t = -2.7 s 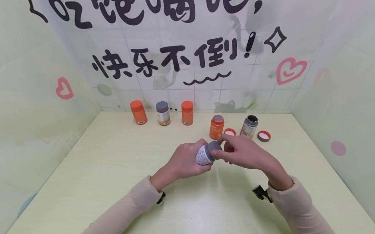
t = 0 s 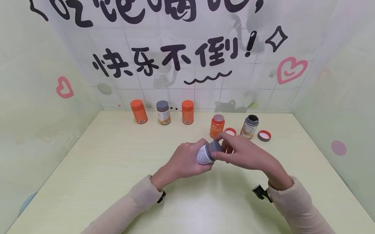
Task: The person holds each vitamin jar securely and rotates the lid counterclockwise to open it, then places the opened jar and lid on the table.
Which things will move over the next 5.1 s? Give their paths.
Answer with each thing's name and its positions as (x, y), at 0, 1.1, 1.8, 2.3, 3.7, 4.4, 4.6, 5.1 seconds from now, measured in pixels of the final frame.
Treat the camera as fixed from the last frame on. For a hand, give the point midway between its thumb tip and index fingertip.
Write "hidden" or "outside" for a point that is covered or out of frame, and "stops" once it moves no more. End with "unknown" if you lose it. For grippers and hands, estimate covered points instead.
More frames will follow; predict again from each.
gray vitamin jar with white label: (203, 155) (203, 156) (203, 155) (204, 155) (200, 149) (187, 129) (185, 122) (187, 115)
left hand: (204, 157) (204, 157) (205, 157) (205, 157) (201, 151) (193, 127) (188, 119) (187, 109)

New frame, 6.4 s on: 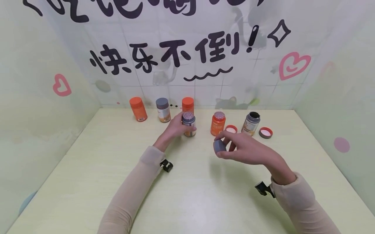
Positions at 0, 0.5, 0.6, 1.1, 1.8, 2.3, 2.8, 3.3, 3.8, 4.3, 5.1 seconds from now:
gray lid with red inside: (219, 147) (220, 147) (221, 147) (221, 143) (214, 135) (204, 132) (202, 131) (200, 133) (199, 132) (203, 132) (203, 132)
left hand: (187, 120) (187, 121) (187, 121) (184, 123) (162, 118) (148, 114) (142, 112) (139, 112) (137, 111) (136, 111) (127, 107)
right hand: (212, 150) (214, 149) (213, 149) (214, 144) (206, 135) (196, 132) (195, 132) (193, 132) (193, 133) (199, 151) (199, 156)

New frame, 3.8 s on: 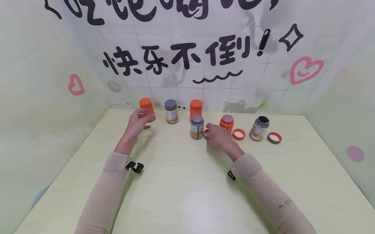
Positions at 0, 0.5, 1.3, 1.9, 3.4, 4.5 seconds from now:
orange vitamin jar with orange lid: (147, 108) (147, 108) (147, 108) (151, 109) (162, 116) (205, 136)
left hand: (146, 112) (146, 112) (136, 107) (144, 107) (157, 113) (203, 137)
right hand: (201, 134) (207, 153) (207, 158) (207, 157) (207, 155) (211, 138)

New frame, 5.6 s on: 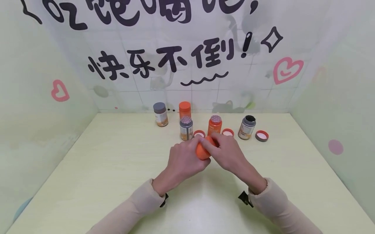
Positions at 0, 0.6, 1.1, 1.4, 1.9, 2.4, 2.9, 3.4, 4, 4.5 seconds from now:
right hand: (200, 145) (200, 145) (201, 146) (204, 144) (205, 147) (206, 147) (204, 148) (207, 148) stops

